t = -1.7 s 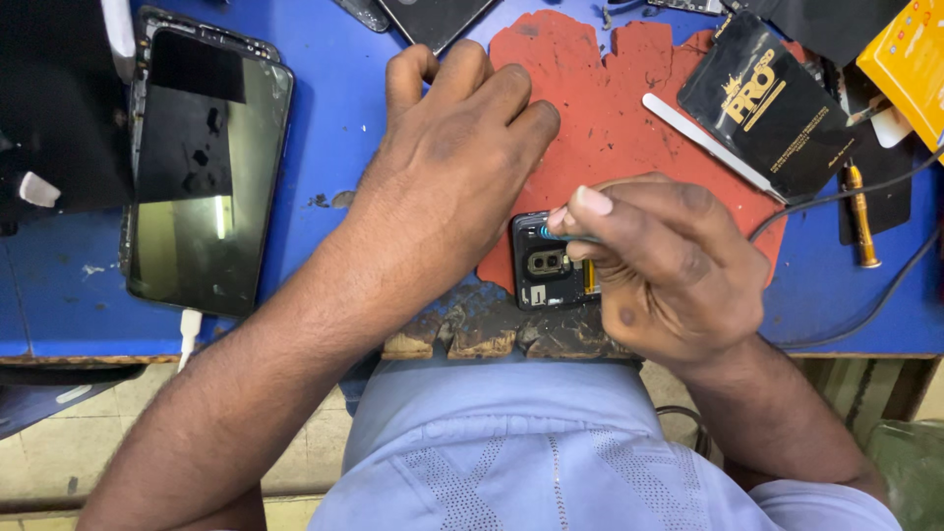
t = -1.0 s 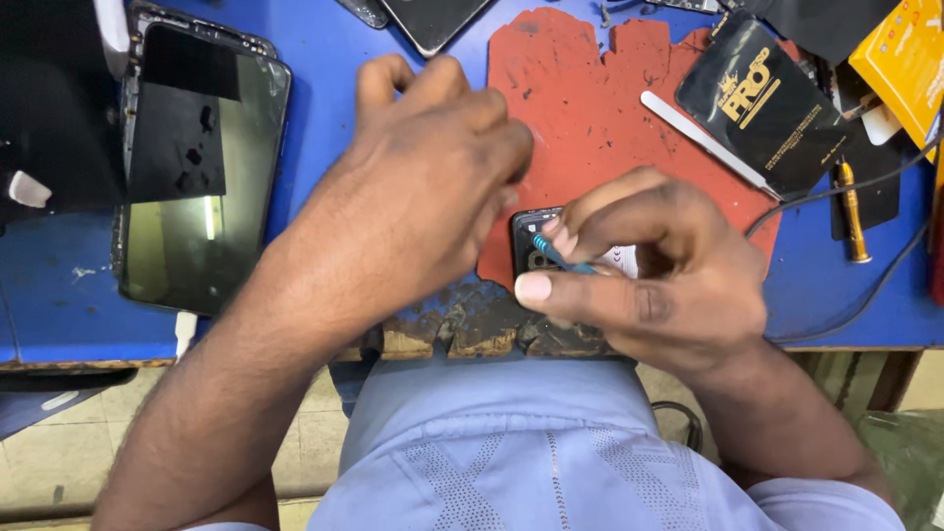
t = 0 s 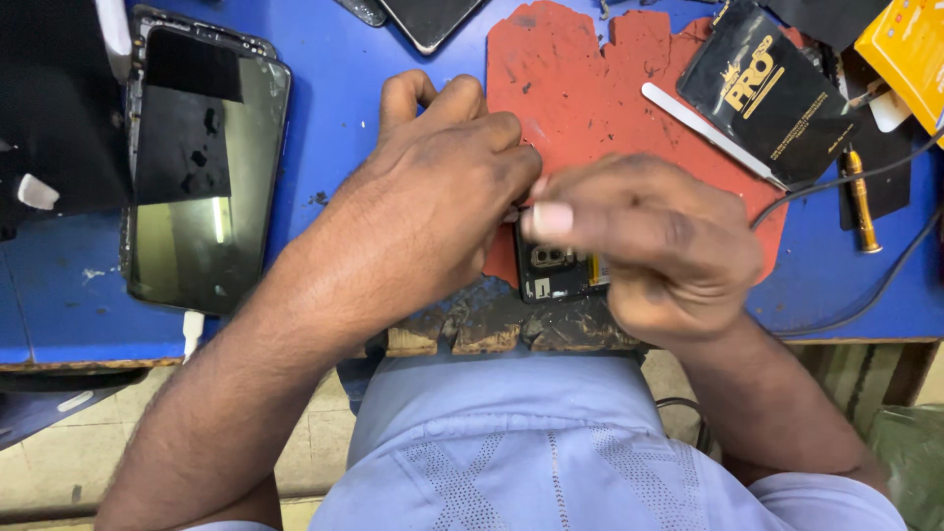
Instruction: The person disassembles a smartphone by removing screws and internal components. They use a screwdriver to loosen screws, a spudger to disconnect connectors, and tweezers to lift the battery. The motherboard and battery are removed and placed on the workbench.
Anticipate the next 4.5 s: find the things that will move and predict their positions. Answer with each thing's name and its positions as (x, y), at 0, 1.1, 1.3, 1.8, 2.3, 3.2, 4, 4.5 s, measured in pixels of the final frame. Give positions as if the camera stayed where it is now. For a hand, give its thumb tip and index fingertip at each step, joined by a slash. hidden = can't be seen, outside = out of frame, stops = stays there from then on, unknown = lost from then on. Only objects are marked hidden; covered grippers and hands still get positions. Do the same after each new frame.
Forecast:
teal precision screwdriver: hidden (544, 284) (541, 295) (537, 292) (533, 290) (643, 259) (666, 286) (647, 295)
opened smartphone with exposed battery: (602, 257) (602, 248) (602, 245) (601, 246) (601, 246) (606, 246) (621, 241) (621, 244)
left hand: (484, 216)/(516, 197) (498, 234)/(525, 223) (499, 233)/(521, 226) (499, 231)/(524, 224) (505, 232)/(524, 219) (533, 243)/(536, 234) (557, 297)/(567, 187) (530, 302)/(558, 193)
right hand: (593, 250)/(551, 226) (588, 276)/(587, 260) (566, 308)/(555, 299) (562, 338)/(540, 338) (557, 308)/(545, 312) (648, 257)/(700, 238) (675, 286)/(732, 271) (648, 290)/(690, 269)

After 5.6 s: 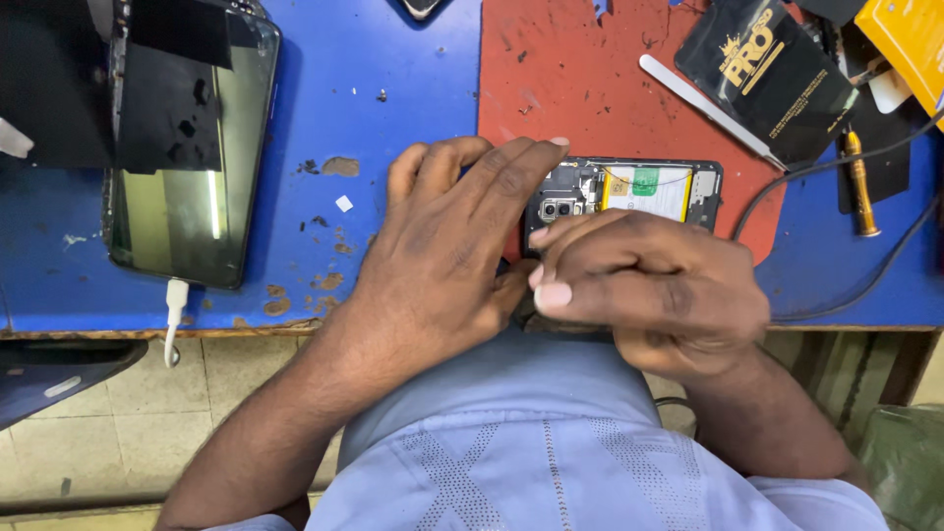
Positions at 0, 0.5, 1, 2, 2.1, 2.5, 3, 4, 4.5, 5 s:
teal precision screwdriver: hidden hidden (554, 255) (648, 261) (676, 249) (674, 243) (703, 202) (659, 165) (686, 167) (716, 143)
opened smartphone with exposed battery: (622, 208) (627, 204) (627, 202) (631, 201) (632, 199) (630, 196) (638, 200) (645, 206) stops
left hand: (531, 273)/(555, 148) (536, 265)/(561, 145) (534, 268)/(558, 146) (537, 245)/(535, 229) (538, 248)/(536, 228) (533, 244)/(539, 220) (503, 231)/(542, 209) (545, 203)/(525, 190) (556, 172)/(557, 155) (549, 129)/(546, 113)
right hand: (554, 311)/(548, 294) (581, 298)/(563, 295) (578, 279)/(567, 276) (643, 259)/(696, 229) (671, 236)/(730, 205) (671, 230)/(717, 205) (689, 195)/(760, 155) (655, 165)/(695, 121) (688, 166)/(727, 124) (701, 155)/(770, 103)

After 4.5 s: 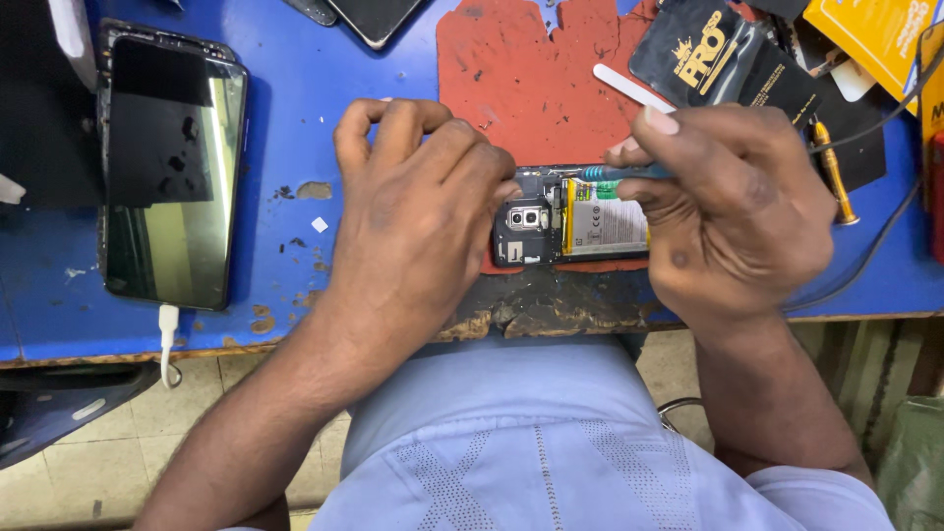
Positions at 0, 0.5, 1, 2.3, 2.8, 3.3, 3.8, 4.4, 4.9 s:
teal precision screwdriver: (627, 173) (644, 149) (566, 171) (570, 167) (680, 164) (656, 254) (639, 220) (617, 198) (600, 181)
opened smartphone with exposed battery: (588, 214) (581, 218) (581, 218) (568, 209) (586, 209) stops
left hand: (508, 186)/(505, 170) (497, 146)/(491, 131) (476, 109)/(480, 95) (490, 185)/(498, 154) (490, 144)/(491, 129) (469, 117)/(486, 99) (528, 269)/(539, 227) (525, 264)/(542, 227) (531, 263)/(556, 218)
right hand: (635, 171)/(652, 129) (636, 161)/(682, 107) (542, 164)/(565, 119) (558, 169)/(598, 112) (675, 177)/(763, 94) (655, 263)/(602, 219) (585, 218)/(592, 197) (563, 211)/(574, 192) (568, 211)/(581, 186)

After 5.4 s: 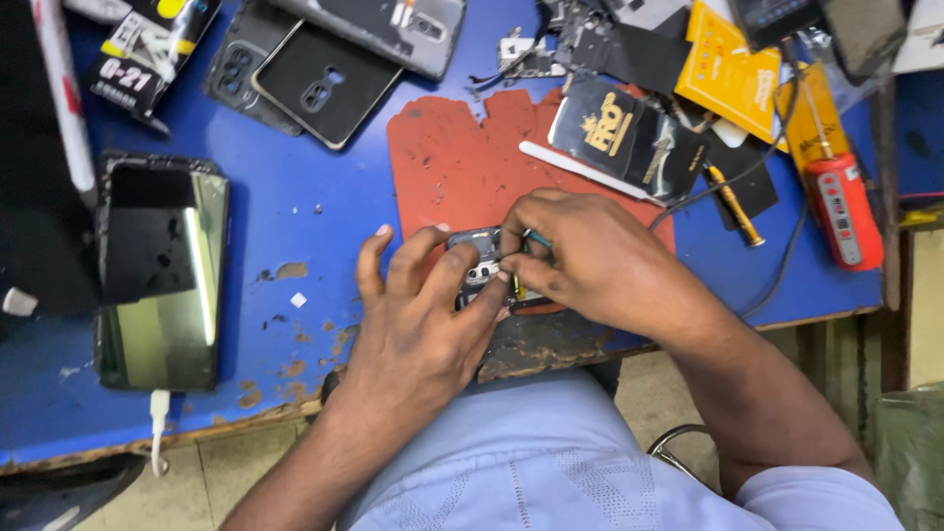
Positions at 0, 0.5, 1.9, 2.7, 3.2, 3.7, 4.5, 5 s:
teal precision screwdriver: (538, 239) hidden hidden hidden (584, 336) (584, 324) (581, 328) (615, 308)
black motherboard cover plate: (478, 270) (478, 270) (478, 270) (478, 270) (476, 278) (477, 279) (474, 282) (451, 288)
left hand: (491, 317)/(500, 280) (490, 317)/(494, 284) (496, 323)/(499, 296) (486, 325)/(496, 290) (488, 332)/(478, 236) (487, 330)/(475, 225) (487, 333)/(480, 233) (469, 334)/(462, 232)
right hand: (513, 270)/(518, 247) (552, 270)/(521, 252) (519, 291)/(484, 251) (552, 252)/(521, 235) (567, 351)/(522, 287) (579, 336)/(518, 289) (580, 342)/(513, 294) (568, 308)/(565, 268)

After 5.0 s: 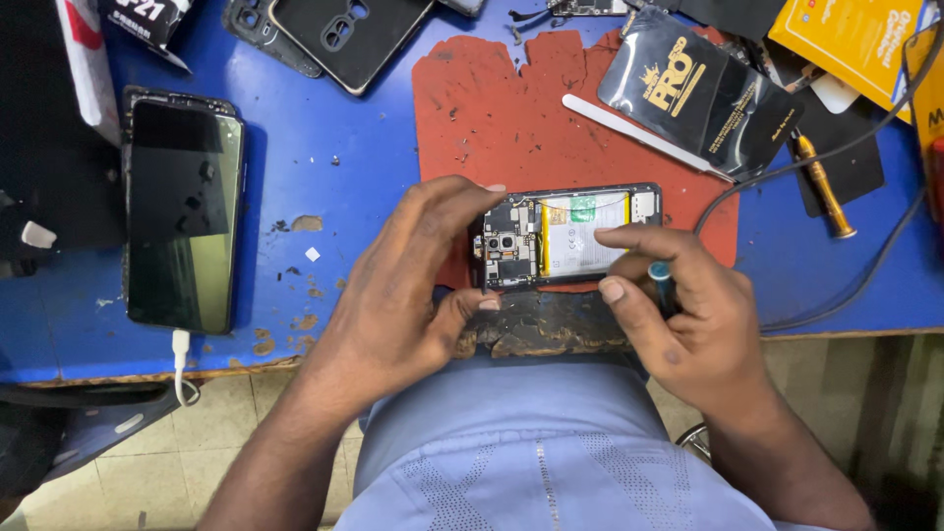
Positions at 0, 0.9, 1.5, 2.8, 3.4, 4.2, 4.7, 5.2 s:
teal precision screwdriver: (665, 291) hidden hidden hidden (691, 219) (666, 163) stops
opened smartphone with exposed battery: (571, 236) (566, 239) (568, 237) (560, 240) (530, 254) (522, 247) (517, 243) (515, 243)
black motherboard cover plate: (476, 251) (446, 255) (446, 253) (370, 180) stops
left hand: (492, 303)/(490, 189) (468, 310)/(462, 195) (459, 314)/(452, 195) (502, 316)/(486, 215) (469, 315)/(477, 205) (489, 307)/(482, 259) (483, 301)/(475, 252) (471, 299)/(480, 256)
right hand: (608, 284)/(610, 238) (564, 296)/(577, 263) (561, 294)/(580, 264) (667, 224)/(685, 207) (670, 215)/(680, 200) (546, 248)/(562, 221) (564, 216)/(582, 193) (614, 232)/(604, 211)

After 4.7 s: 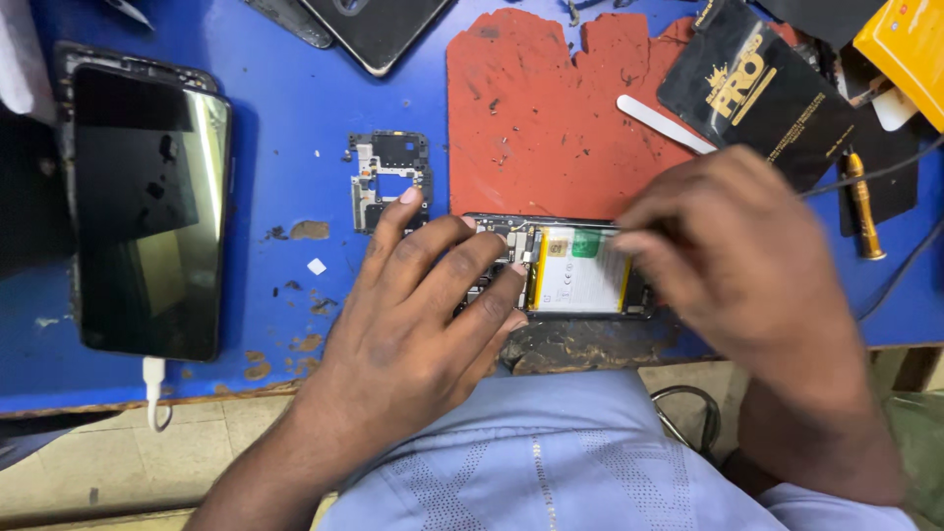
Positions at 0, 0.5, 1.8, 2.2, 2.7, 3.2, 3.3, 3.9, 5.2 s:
left hand: (516, 329)/(511, 276) (499, 324)/(516, 280) (503, 332)/(516, 284) (504, 337)/(515, 285) (511, 333)/(514, 282) (508, 335)/(513, 285) (512, 337)/(525, 281) (496, 333)/(543, 276) (505, 335)/(542, 282)
right hand: (614, 241)/(640, 219) (658, 254)/(656, 235) (631, 226)/(643, 209) (635, 216)/(644, 205) (697, 225)/(710, 222) (635, 242)/(632, 226) (635, 242)/(630, 223) (663, 237)/(663, 216) (625, 252)/(611, 217)

